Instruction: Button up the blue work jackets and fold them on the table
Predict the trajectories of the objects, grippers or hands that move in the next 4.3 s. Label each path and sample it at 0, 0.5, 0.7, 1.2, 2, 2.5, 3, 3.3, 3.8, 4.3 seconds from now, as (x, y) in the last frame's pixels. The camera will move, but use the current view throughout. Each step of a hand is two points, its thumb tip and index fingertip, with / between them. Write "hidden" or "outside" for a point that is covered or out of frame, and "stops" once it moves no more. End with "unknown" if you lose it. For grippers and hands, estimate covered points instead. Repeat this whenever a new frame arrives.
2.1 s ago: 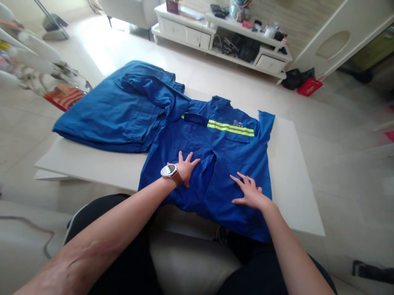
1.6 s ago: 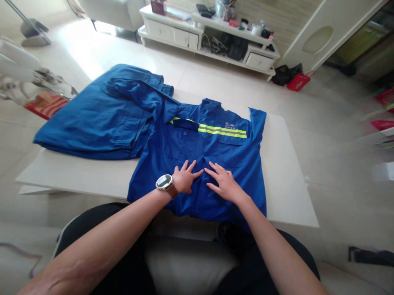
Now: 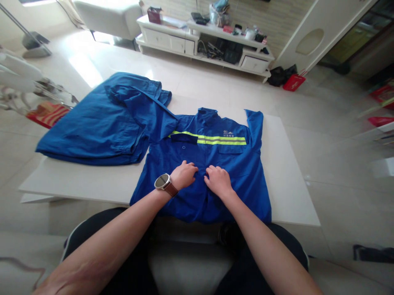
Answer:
left hand: (194, 178)/(198, 175) (194, 177)/(196, 176) (193, 172)/(197, 169) (186, 161)/(187, 155) (186, 164)/(185, 165) (186, 168)/(189, 160) (187, 166)/(190, 156) (188, 163)/(186, 157) (188, 163)/(185, 159) (205, 182)/(203, 179)
right hand: (206, 176)/(207, 175) (209, 180)/(207, 182) (208, 183)/(207, 184) (207, 184)/(207, 186) (207, 184)/(207, 187) (206, 184)/(207, 186) (206, 184)/(206, 187) (206, 184)/(206, 187) (210, 184)/(207, 183) (214, 178)/(210, 178)

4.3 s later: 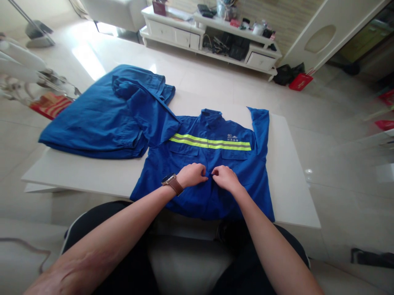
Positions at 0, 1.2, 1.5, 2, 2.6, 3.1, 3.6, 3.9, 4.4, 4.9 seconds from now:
blue work jacket with yellow reflective stripe: (207, 171) (207, 172) (207, 172) (207, 172) (207, 172) (207, 172) (207, 172) (207, 172) (207, 173) (206, 180)
left hand: (206, 179)/(204, 177) (203, 173)/(205, 175) (203, 173)/(206, 174) (203, 172)/(207, 174) (202, 172)/(206, 174) (207, 172)/(208, 172) (205, 172)/(208, 173) (206, 175)/(208, 175) (203, 175)/(206, 169) (201, 170)/(202, 169)
right hand: (215, 176)/(211, 175) (210, 172)/(208, 172) (210, 172)/(209, 171) (211, 171)/(210, 170) (211, 170)/(209, 168) (212, 168)/(208, 167) (212, 168)/(208, 167) (213, 170)/(210, 170) (212, 172)/(210, 168) (207, 176)/(204, 168)

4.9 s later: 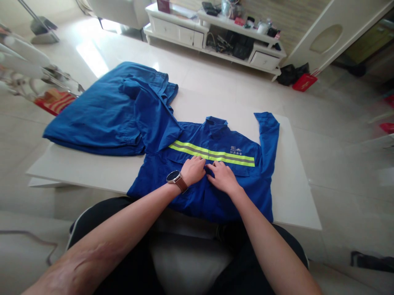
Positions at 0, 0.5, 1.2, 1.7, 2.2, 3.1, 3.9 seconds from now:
right hand: (208, 174)/(206, 167) (218, 169)/(214, 166) (214, 170)/(215, 172) (211, 170)/(213, 173) (213, 166)/(211, 167) (222, 162)/(218, 160) unknown

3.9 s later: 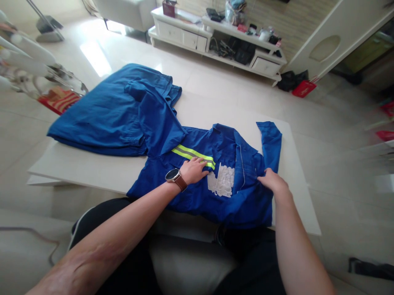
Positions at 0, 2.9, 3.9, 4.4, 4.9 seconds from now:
blue work jacket with yellow reflective stripe: (211, 186) (214, 181) (204, 161) (210, 153) (210, 150)
left hand: (209, 171)/(209, 165) (206, 169)/(204, 149) (189, 201)/(192, 175) (195, 178)/(198, 159) (195, 163)/(195, 157)

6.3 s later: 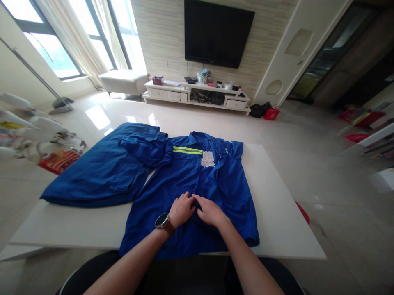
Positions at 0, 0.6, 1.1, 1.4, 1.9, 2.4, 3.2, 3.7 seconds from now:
left hand: (193, 207)/(194, 205) (146, 179)/(147, 175) (173, 187)/(173, 183) (166, 193)/(170, 185) (162, 172)/(162, 172) (157, 176)/(157, 175) (161, 176)/(161, 175) (163, 174)/(163, 174)
right hand: (199, 209)/(192, 196) (215, 191)/(212, 195) (271, 192)/(269, 190) (254, 189)/(253, 188) (241, 186)/(239, 185) (240, 187)/(239, 184) (234, 187)/(232, 186) (232, 185)/(230, 185)

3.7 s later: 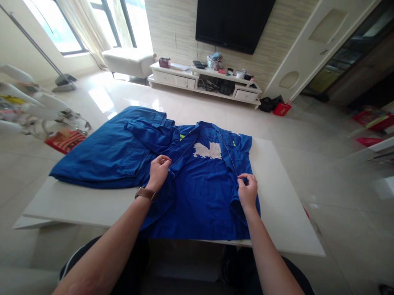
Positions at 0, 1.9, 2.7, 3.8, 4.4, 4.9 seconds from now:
blue work jacket with yellow reflective stripe: (201, 178) (199, 176) (202, 172) stops
left hand: (172, 162)/(171, 162) (192, 200)/(189, 180) (191, 214)/(194, 183) (190, 229)/(194, 218) (197, 217)/(201, 218) (208, 191)/(206, 195)
right hand: (241, 179)/(239, 179) (205, 220)/(197, 214) (207, 221)/(205, 192) (212, 195)/(209, 197) (219, 183)/(217, 185) (213, 185)/(213, 188)

